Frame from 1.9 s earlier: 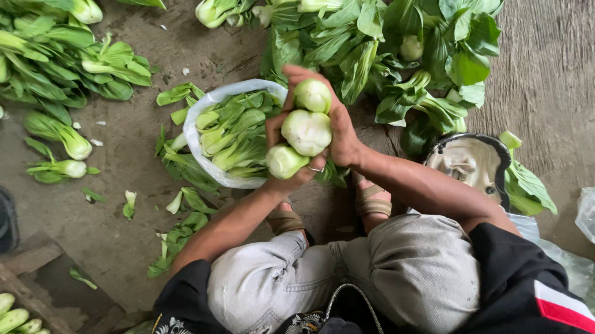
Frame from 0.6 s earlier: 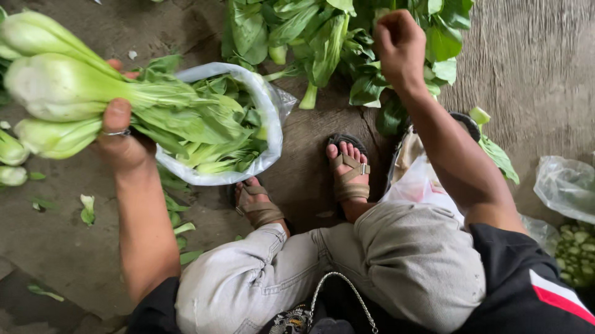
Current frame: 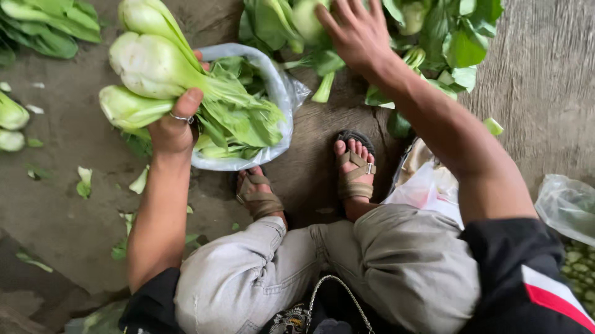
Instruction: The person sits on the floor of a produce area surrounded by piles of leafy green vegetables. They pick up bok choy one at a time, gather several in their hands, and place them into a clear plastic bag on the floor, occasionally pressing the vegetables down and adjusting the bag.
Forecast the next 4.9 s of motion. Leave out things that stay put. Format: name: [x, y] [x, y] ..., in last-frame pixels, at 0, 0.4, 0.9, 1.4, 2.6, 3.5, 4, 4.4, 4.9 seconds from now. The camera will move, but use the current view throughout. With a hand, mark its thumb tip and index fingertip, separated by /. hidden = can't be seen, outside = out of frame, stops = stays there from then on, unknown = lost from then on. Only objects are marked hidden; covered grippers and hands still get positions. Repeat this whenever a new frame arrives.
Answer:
clear plastic bag: [237, 109] [237, 109] [237, 109] [237, 109] [237, 109] [227, 101] [225, 101] [226, 102] [227, 106]
bunch of several bok choy: [181, 83] [172, 87] [152, 104] [216, 105] [227, 128] [212, 121] [234, 103] [233, 105] [219, 119]
left hand: [195, 95]/[182, 54] [211, 87]/[202, 45] [204, 107]/[201, 66] [278, 132]/[265, 61] [319, 135]/[282, 51] [241, 102]/[265, 83] [245, 102]/[264, 65] [271, 139]/[267, 133] [263, 86]/[254, 74]
right hand: [336, 29]/[322, 6] [347, 102]/[337, 80] [321, 73]/[305, 57] [318, 26]/outside [348, 67]/[305, 11] [300, 81]/[300, 55] [296, 92]/[294, 72] [295, 96]/[295, 72] [287, 74]/[297, 56]

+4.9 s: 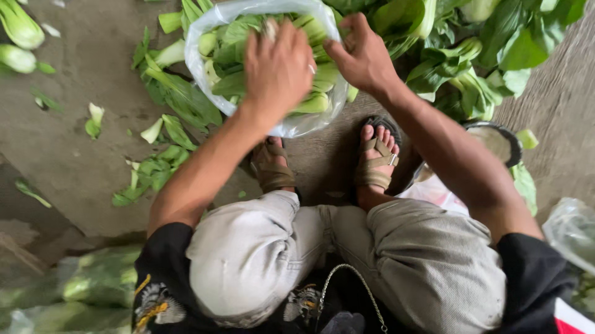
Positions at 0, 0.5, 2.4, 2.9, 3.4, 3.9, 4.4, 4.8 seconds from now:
bunch of several bok choy: [279, 72] [298, 69] stops
pair of large bok choy: hidden hidden hidden hidden outside [308, 2] outside [386, 17]
left hand: [305, 51]/[299, 36] [286, 28]/[288, 1] [288, 63]/[282, 30] unknown
right hand: [331, 43]/[345, 25] [330, 28]/[344, 16] unknown

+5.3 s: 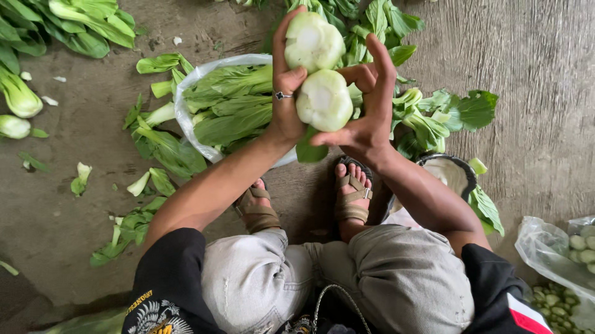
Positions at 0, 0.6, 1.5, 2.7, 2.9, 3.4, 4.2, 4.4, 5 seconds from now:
pair of large bok choy: [319, 72] [309, 110] [513, 159] [419, 139] [417, 131] [455, 147] [418, 146] [376, 143] [263, 127]
small bok choy: hidden hidden hidden [429, 69] [402, 71] [300, 81] [275, 100] [272, 80] hidden
left hand: [298, 75]/[298, 19] [268, 90]/[305, 48] [418, 100]/[417, 82] [435, 78]/[430, 55] [423, 85]/[400, 65] [302, 93]/[299, 80] [280, 122]/[279, 102] [285, 119]/[281, 86] [256, 154]/[221, 99]
right hand: [311, 149]/[376, 45] [248, 131]/[316, 15] [579, 212]/[522, 134] [430, 184]/[447, 96] [423, 186]/[422, 109] [542, 172]/[487, 103] [472, 163]/[437, 106] [413, 154]/[397, 106] [318, 139]/[338, 118]

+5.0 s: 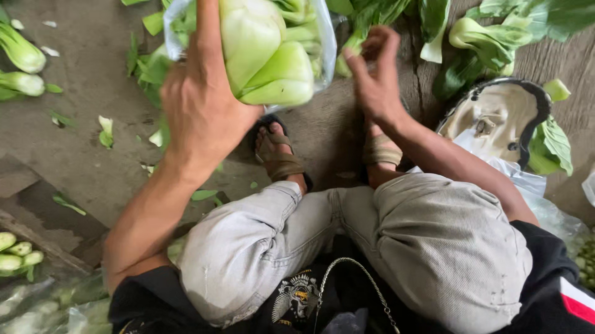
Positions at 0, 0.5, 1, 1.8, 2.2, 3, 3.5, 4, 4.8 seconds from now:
clear plastic bag: [251, 39] [260, 50] [259, 46] [258, 46] [256, 43] [246, 44] [246, 44] [246, 44] [244, 48]
pair of large bok choy: [263, 54] [273, 54] [275, 47] [283, 61] [282, 58] [242, 45] stops
single thick-stemmed bok choy: hidden hidden hidden hidden hidden [312, 55] outside [381, 50] [261, 93]
left hand: [264, 91]/[197, 17] [304, 99]/[275, 40] [319, 98]/[293, 53] [276, 33]/[273, 24] [288, 21]/[279, 9] [327, 82]/[308, 17] [364, 30]/outside unknown
right hand: [343, 64]/[370, 31] [329, 93]/[337, 65] [332, 88]/[338, 69] [316, 74]/[331, 46] [320, 63]/[326, 44] [379, 22]/[366, 20] [461, 4]/outside [384, 66]/[344, 21] [268, 103]/[244, 64]

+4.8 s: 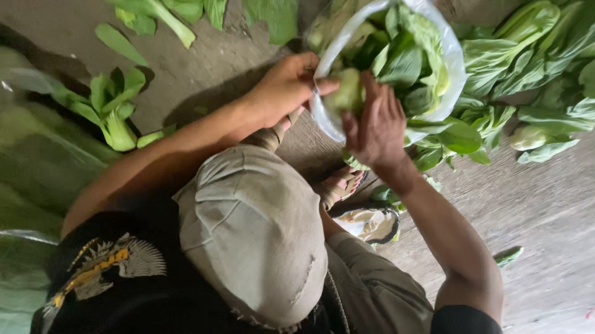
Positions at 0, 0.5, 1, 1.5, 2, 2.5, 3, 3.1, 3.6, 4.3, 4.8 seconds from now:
clear plastic bag: [386, 67] [383, 94] [343, 80] [349, 79] [405, 92] [381, 70] [381, 84] [388, 85] [388, 85] [356, 76] [383, 82]
single thick-stemmed bok choy: [349, 97] [342, 100] [318, 89] [300, 80] [356, 104] [324, 73] [321, 79] [341, 99] [300, 69] [280, 61] [332, 91]
left hand: [327, 82]/[322, 81] [317, 80]/[320, 47] [346, 128]/[361, 115] [321, 121]/[356, 127] [336, 44]/[318, 24] [305, 43]/[284, 53] [303, 63]/[309, 39] [323, 95]/[354, 63] [335, 124]/[375, 114] [314, 105]/[339, 114] [336, 37]/[341, 14]
right hand: [343, 109]/[370, 70] [348, 121]/[368, 83] [365, 139]/[356, 138] [359, 146]/[356, 149] [349, 142]/[369, 122] [316, 96]/[342, 62] [314, 116]/[339, 79] [345, 143]/[365, 121] [353, 134]/[352, 127] [351, 150]/[343, 146] [355, 126]/[381, 97]

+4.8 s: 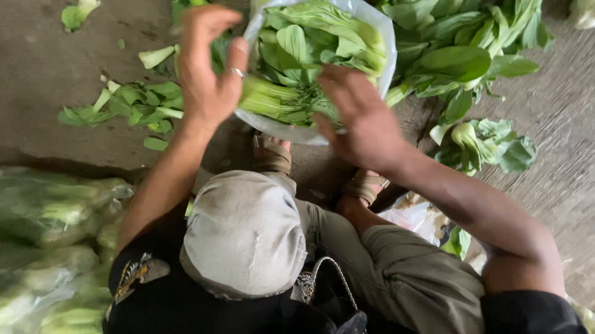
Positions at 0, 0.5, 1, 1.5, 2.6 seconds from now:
left hand: [250, 60]/[242, 42] [258, 76]/[250, 81] [259, 85]/[251, 86] [281, 12]/[274, 4] [259, 99]/[254, 108]
right hand: [315, 117]/[320, 80] [275, 115]/[265, 75] [293, 114]/[265, 89] [271, 128]/[249, 102] [295, 115]/[266, 84]

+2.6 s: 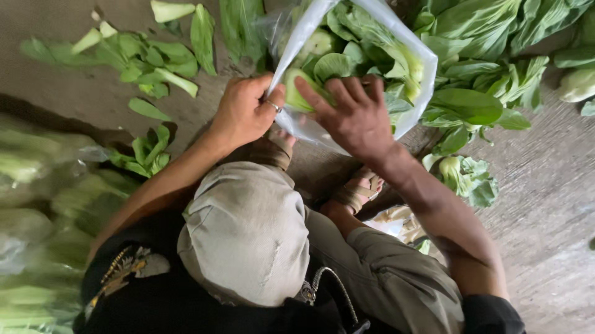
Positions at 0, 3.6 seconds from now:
clear plastic bag: [351, 70] [303, 78]
single thick-stemmed bok choy: [305, 91] [272, 102]
right hand: [313, 116]/[299, 80] [499, 24]/[530, 1]

